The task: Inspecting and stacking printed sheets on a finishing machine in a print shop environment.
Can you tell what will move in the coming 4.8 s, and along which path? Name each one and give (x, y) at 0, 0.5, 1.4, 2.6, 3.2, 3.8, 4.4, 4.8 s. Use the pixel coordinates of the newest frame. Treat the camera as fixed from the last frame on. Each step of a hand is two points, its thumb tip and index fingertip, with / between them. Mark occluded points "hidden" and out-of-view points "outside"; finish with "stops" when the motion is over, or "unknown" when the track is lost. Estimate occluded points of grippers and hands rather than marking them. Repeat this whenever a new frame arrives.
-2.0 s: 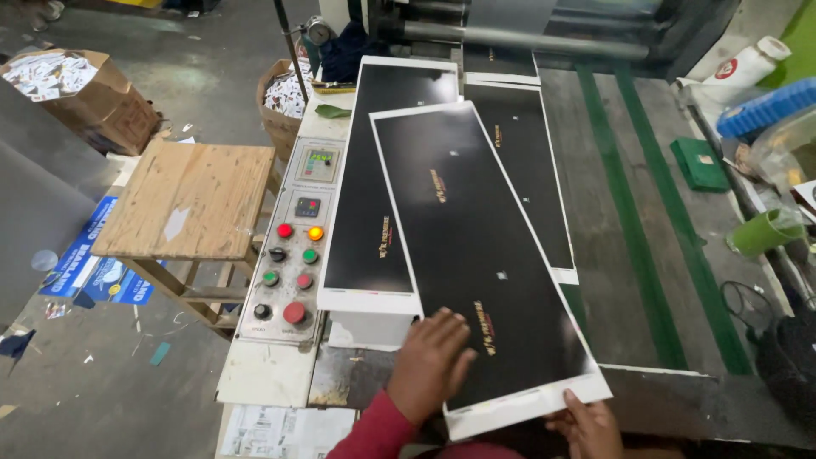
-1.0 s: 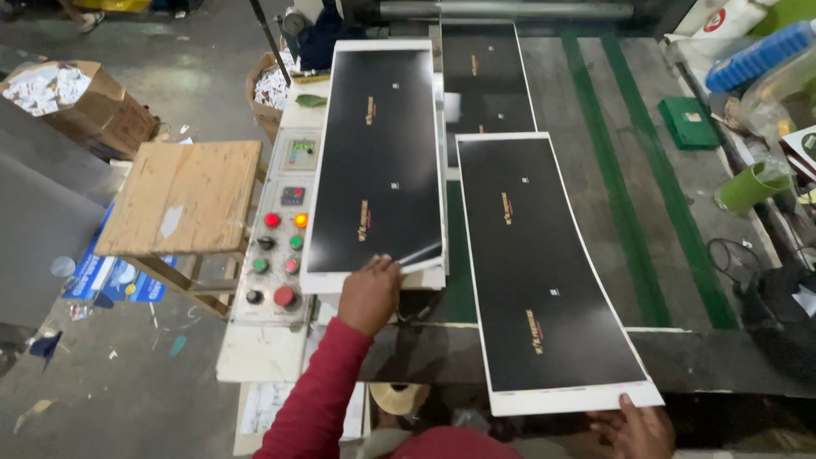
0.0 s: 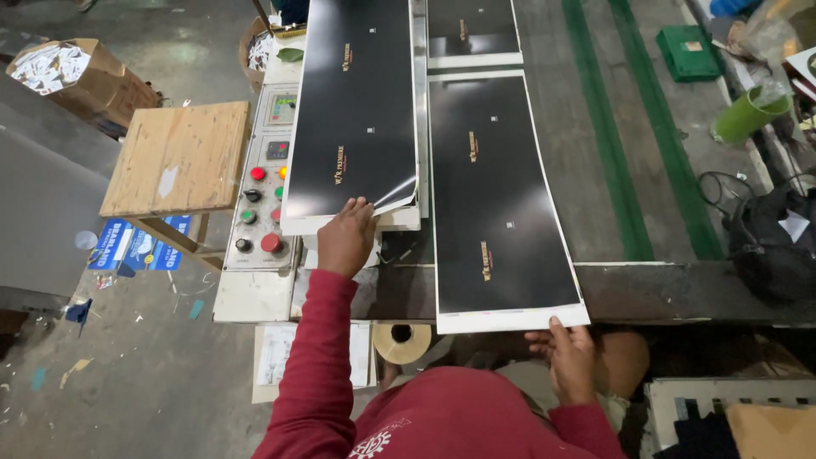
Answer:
black printed sheet with white border: (497, 198) (485, 152) (449, 36) (449, 36) (449, 36) (449, 36) hidden hidden
black printed sheet with white border: (358, 105) (345, 90) (307, 126) (507, 192) (508, 186) (479, 159) (445, 93) (445, 93)
black printed sheet with white border: hidden hidden (294, 124) (345, 96) (365, 121) (359, 122) (335, 123) (384, 149)
left hand: (373, 217)/(369, 208) (376, 223)/(374, 208) (476, 299)/(466, 274) (340, 193)/(334, 182) (368, 230)/(367, 221) (363, 234)/(365, 229) (388, 252)/(386, 243) (466, 304)/(459, 275)
right hand: (554, 321)/(552, 316) (540, 256)/(540, 255) (495, 279)/(484, 279) (614, 339)/(610, 333) (576, 330)/(574, 320) (525, 284)/(528, 279) (510, 263)/(508, 252) (493, 286)/(480, 285)

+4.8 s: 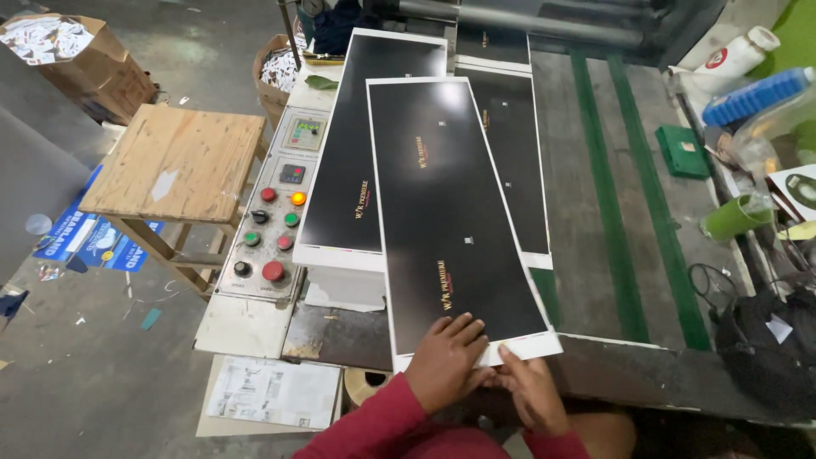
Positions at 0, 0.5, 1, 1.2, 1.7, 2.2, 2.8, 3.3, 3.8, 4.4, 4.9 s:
black printed sheet with white border: (449, 210) (517, 238) (539, 281) (543, 282) (540, 271) (529, 249) (514, 204) (551, 133) stops
black printed sheet with white border: (351, 156) (351, 156) (351, 156) (453, 179) (481, 196) (462, 191) (449, 187) (491, 216) (515, 242) (559, 283) (564, 283)
black printed sheet with white border: hidden hidden hidden hidden hidden hidden hidden (407, 180) (407, 180) (407, 180) (457, 177)
left hand: (487, 369)/(483, 338) (405, 273)/(391, 243) (390, 274)/(380, 249) (383, 235)/(379, 236) (407, 282)/(408, 278) (404, 291)/(404, 285) (404, 297)/(405, 290) (469, 347)/(468, 336) (460, 327)/(458, 302) (396, 280)/(387, 248) (413, 255)/(410, 255)
right hand: (506, 351)/(491, 347) (582, 380)/(577, 374) (588, 413)/(583, 405) (584, 414)/(576, 409) (568, 404)/(568, 400) (535, 367)/(534, 365) (522, 302)/(521, 305) (486, 359)/(486, 337) (546, 370)/(544, 360) (583, 415)/(579, 405) (578, 416)/(574, 408)

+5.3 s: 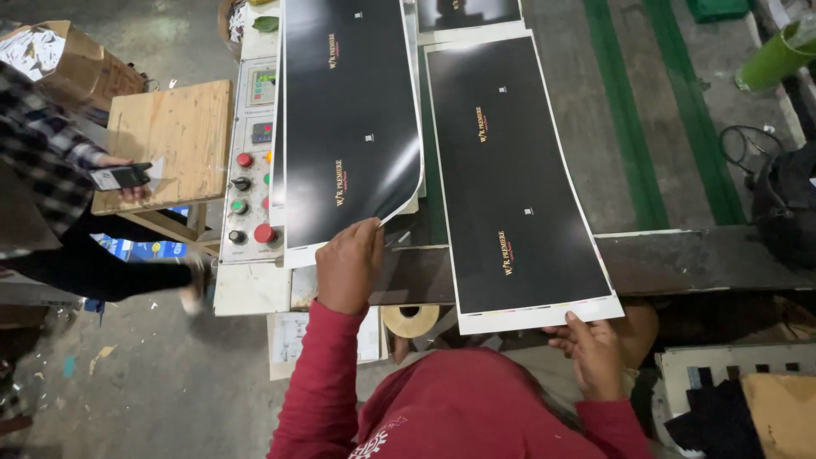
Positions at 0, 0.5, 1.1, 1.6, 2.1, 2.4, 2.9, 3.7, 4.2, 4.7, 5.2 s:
black printed sheet with white border: (510, 181) (473, 153) outside outside outside outside outside outside outside outside hidden
black printed sheet with white border: (351, 117) (332, 115) (302, 121) (353, 160) (455, 157) (497, 167) (507, 190) (443, 161) (430, 126) (376, 72) (376, 72)
black printed sheet with white border: hidden hidden (218, 100) (218, 100) (218, 100) (218, 100) (188, 89) (263, 89) (273, 105) (269, 118) (321, 151)
left hand: (376, 229)/(374, 225) (382, 233)/(382, 227) (389, 244)/(390, 235) (487, 297)/(476, 283) (381, 206)/(367, 178) (387, 218)/(357, 181) (356, 199)/(354, 184) (346, 220)/(343, 206) (354, 224)/(355, 213) (393, 239)/(390, 223) (456, 267)/(444, 240)
right hand: (572, 315)/(570, 311) (540, 277)/(542, 271) (541, 230)/(541, 223) (505, 278)/(490, 283) (595, 284)/(594, 267) (617, 285)/(613, 274) (628, 288)/(627, 275) (577, 301)/(575, 295) (547, 232)/(553, 225) (538, 246)/(536, 230) (511, 257)/(504, 254)

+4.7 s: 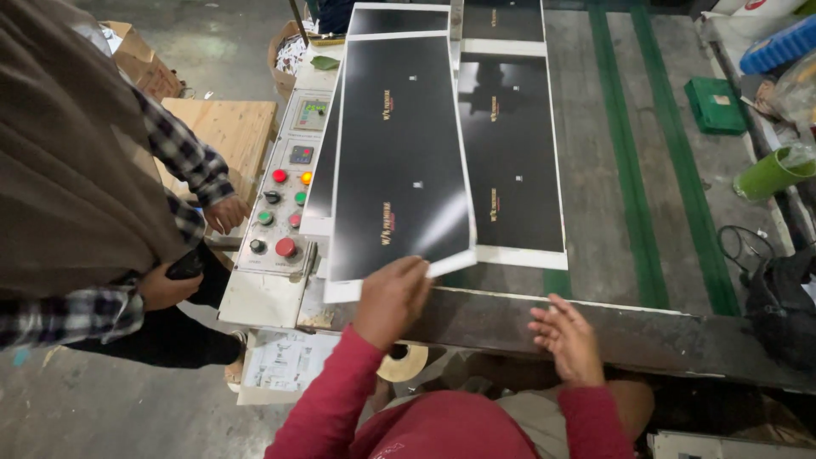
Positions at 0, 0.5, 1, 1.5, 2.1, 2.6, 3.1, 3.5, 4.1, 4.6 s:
black printed sheet with white border: (400, 159) (416, 196) (495, 232) (525, 246) (545, 223) (534, 201) (512, 67) stops
black printed sheet with white border: (398, 19) (398, 19) (398, 19) (372, 128) (407, 144) (404, 147) (400, 150) (433, 177) (486, 197) (528, 226)
left hand: (427, 279)/(427, 264) (483, 317)/(474, 289) (415, 257)/(392, 211) (388, 231)/(388, 222) (401, 250)/(399, 243) (400, 256)/(400, 248) (403, 262)/(405, 255) (476, 307)/(472, 299) (413, 249)/(413, 225) (398, 241)/(386, 206)
right hand: (554, 311)/(552, 295) (529, 317)/(521, 312) unknown

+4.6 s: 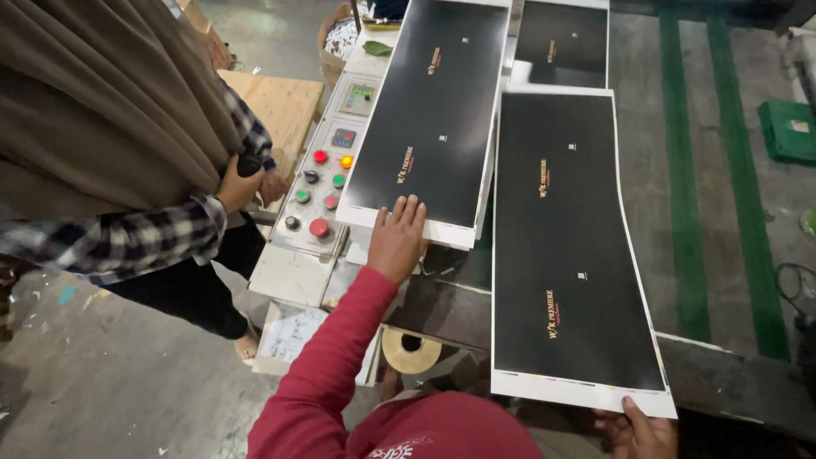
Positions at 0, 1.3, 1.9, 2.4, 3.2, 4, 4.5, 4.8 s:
black printed sheet with white border: (565, 240) (565, 240) (555, 194) (606, 80) stops
black printed sheet with white border: (433, 112) (454, 122) (439, 119) (442, 127) (532, 216) (577, 260) (567, 257) (555, 239)
black printed sheet with white border: hidden hidden hidden hidden (417, 118) (442, 114) stops
left hand: (427, 239)/(420, 203) (424, 228)/(421, 221) (424, 231)/(425, 218) (436, 228)/(435, 222) (448, 255)/(450, 231) (437, 226)/(423, 229) (436, 228)/(427, 223) (436, 229)/(426, 221)
right hand: (630, 404)/(631, 386) (592, 393)/(593, 384) (593, 312)/(594, 306) (546, 347)/(544, 328) (603, 379)/(600, 368) (629, 421)/(626, 410) (615, 415)/(617, 404) (589, 388)/(589, 383)

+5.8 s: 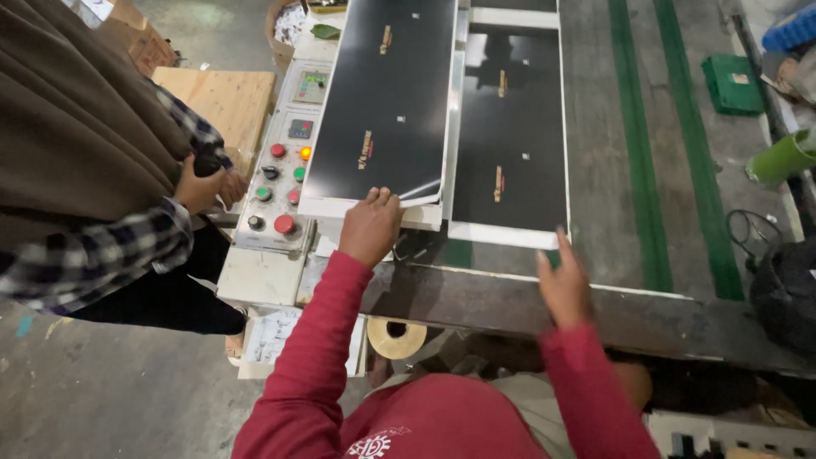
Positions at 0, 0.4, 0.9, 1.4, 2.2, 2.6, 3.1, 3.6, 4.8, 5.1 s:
black printed sheet with white border: (513, 130) (509, 100) (542, 9) (542, 9) (542, 9) (542, 9) (542, 9) (542, 9) hidden hidden
black printed sheet with white border: (389, 94) (383, 90) (386, 83) (462, 157) (544, 219) (522, 198) (515, 154) (521, 13) stops
black printed sheet with white border: hidden hidden hidden (345, 94) (345, 94) (391, 97) (387, 97) (389, 95) (529, 201) (535, 226)
left hand: (401, 208)/(394, 201) (397, 212)/(392, 204) (399, 210)/(398, 200) (504, 313)/(504, 281) (414, 222)/(398, 205) (415, 220)/(400, 216) (412, 219)/(402, 205) (395, 201)/(393, 199) (414, 242)/(388, 195) (410, 227)/(393, 193)
right hand: (539, 255)/(557, 231) (519, 195)/(522, 186) (507, 203)/(518, 183) (533, 305)/(527, 293) (595, 356)/(594, 343) (551, 325)/(551, 322) (546, 261)/(550, 255) (536, 317)/(531, 299) (601, 348)/(599, 336) (608, 361)/(601, 351)

